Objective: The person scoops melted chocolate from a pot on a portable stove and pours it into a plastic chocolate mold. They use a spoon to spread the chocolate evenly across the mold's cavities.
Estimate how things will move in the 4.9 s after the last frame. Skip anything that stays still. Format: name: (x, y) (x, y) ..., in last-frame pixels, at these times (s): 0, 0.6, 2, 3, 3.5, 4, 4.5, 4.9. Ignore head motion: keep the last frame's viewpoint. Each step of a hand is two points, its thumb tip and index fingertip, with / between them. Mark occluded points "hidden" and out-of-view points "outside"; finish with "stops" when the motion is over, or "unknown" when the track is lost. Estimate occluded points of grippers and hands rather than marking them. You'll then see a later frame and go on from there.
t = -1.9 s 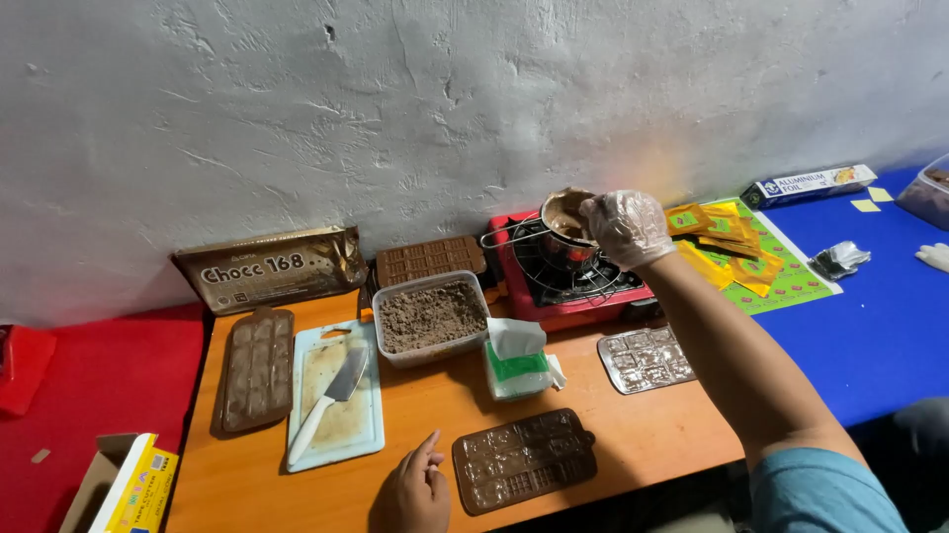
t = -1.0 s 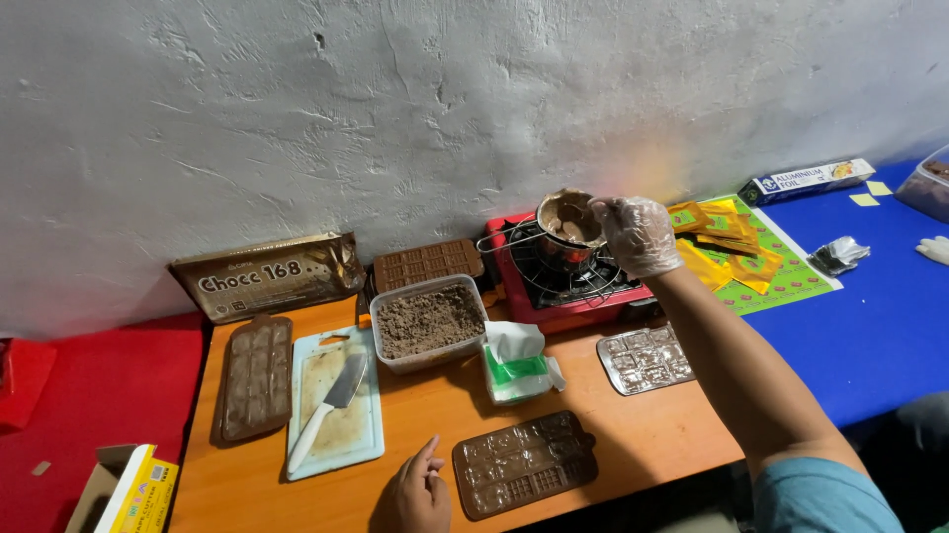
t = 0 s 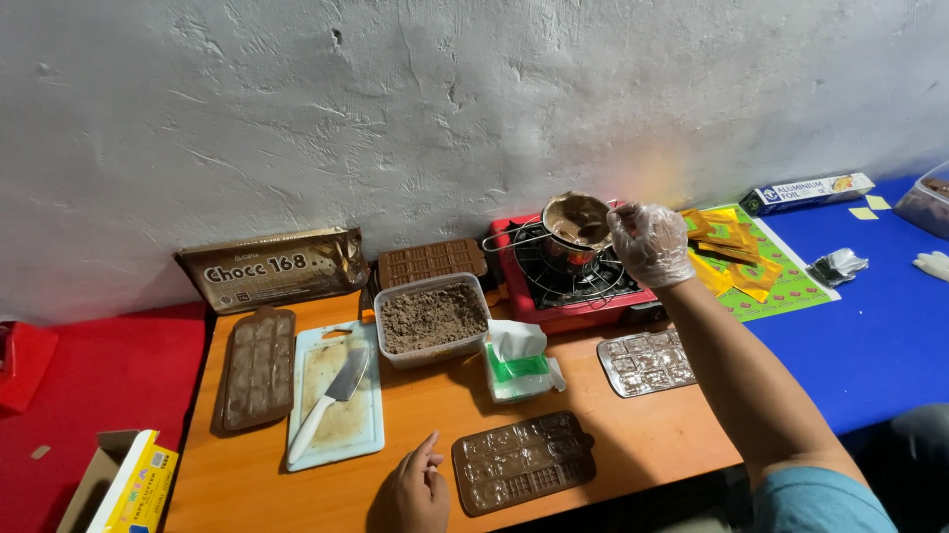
chocolate-coated metal spoon: (601, 224) (593, 223) (580, 226) stops
right hand: (611, 212)/(614, 218) (607, 211)/(605, 216) (585, 207)/(590, 233) (585, 205)/(587, 225) (581, 208)/(591, 227) (577, 211)/(590, 231) (581, 213)/(588, 232) (584, 213)/(588, 220)

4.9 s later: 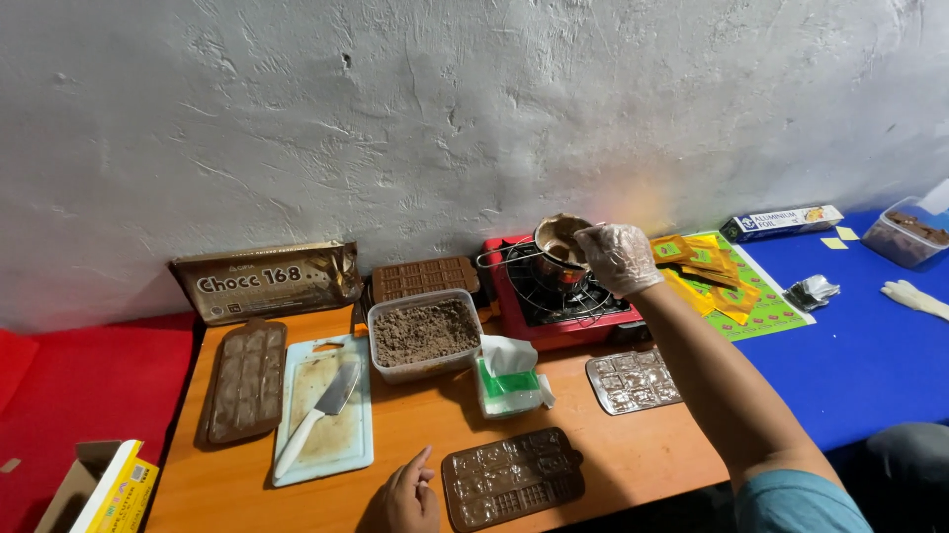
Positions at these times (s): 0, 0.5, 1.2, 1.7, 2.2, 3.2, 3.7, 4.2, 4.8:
chocolate-coated metal spoon: (571, 244) (571, 246) (599, 254) (590, 265) (595, 268) (594, 263) (595, 264) (595, 265) (586, 258)
right hand: (577, 234)/(581, 242) (578, 239)/(579, 243) (612, 266)/(613, 255) (609, 293)/(609, 287) (617, 297)/(621, 314) (610, 286)/(616, 308) (611, 288)/(616, 308) (613, 288)/(597, 296) (596, 258)/(604, 267)

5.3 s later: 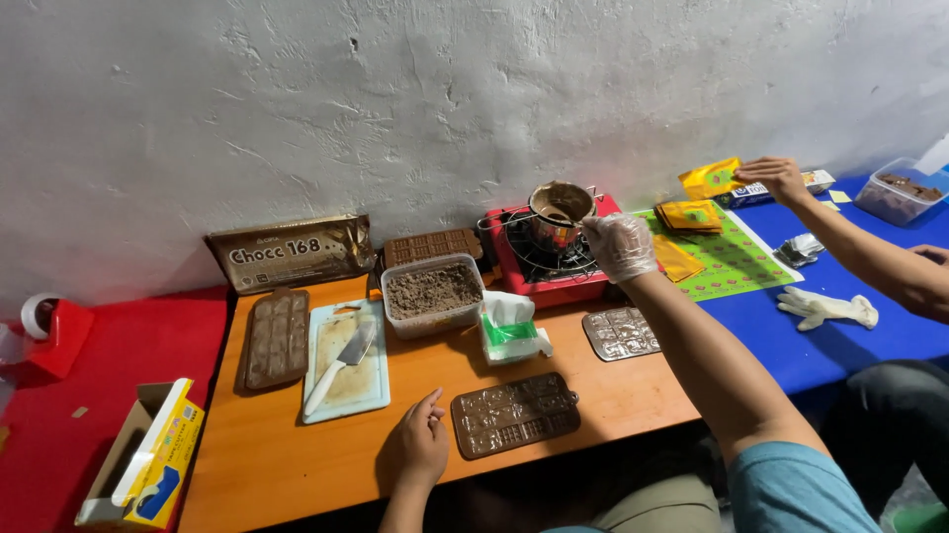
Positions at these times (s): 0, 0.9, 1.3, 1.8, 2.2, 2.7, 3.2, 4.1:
right hand: (581, 223)/(588, 233) (570, 216)/(566, 216) (575, 219)/(575, 218) (574, 225)/(584, 234) (563, 220)/(566, 222) (569, 223)/(567, 217) (569, 219)/(563, 213) (575, 188)/(572, 193)

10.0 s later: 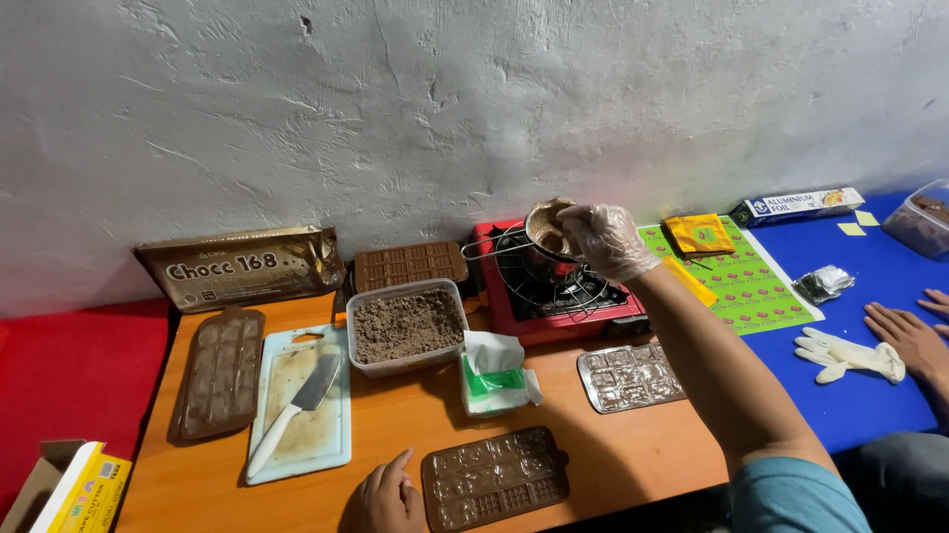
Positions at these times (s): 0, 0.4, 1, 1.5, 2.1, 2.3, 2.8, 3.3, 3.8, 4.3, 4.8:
chocolate-coated metal spoon: (562, 231) (564, 232) (561, 229) (566, 228) (591, 217) (597, 206) (579, 234) (580, 230) (562, 229) (567, 219) (572, 213)
right hand: (568, 218)/(560, 221) (571, 221)/(564, 223) (567, 220)/(559, 225) (573, 218)/(570, 218) (614, 227)/(602, 225) (630, 223)/(618, 221) (597, 233)/(592, 235) (597, 228)/(591, 232) (571, 225)/(564, 229) (579, 209)/(574, 211) (583, 201)/(574, 198)

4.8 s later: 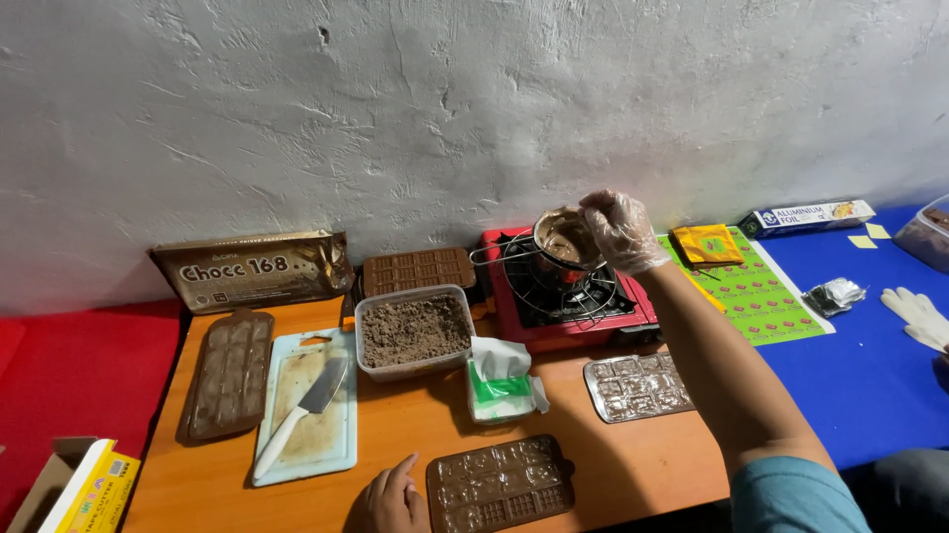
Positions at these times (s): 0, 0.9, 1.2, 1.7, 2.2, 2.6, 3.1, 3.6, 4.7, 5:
chocolate-coated metal spoon: (580, 221) (583, 228) (595, 242) (588, 235) (565, 219) (583, 230) (590, 237) (581, 238) (571, 232) (578, 237)
right hand: (591, 209)/(582, 206) (591, 203)/(590, 203) (607, 210)/(606, 214) (601, 211)/(600, 221) (564, 196)/(560, 203) (597, 210)/(587, 211) (600, 212)/(600, 218) (592, 215)/(595, 233) (581, 219)/(577, 223) (589, 215)/(585, 229)

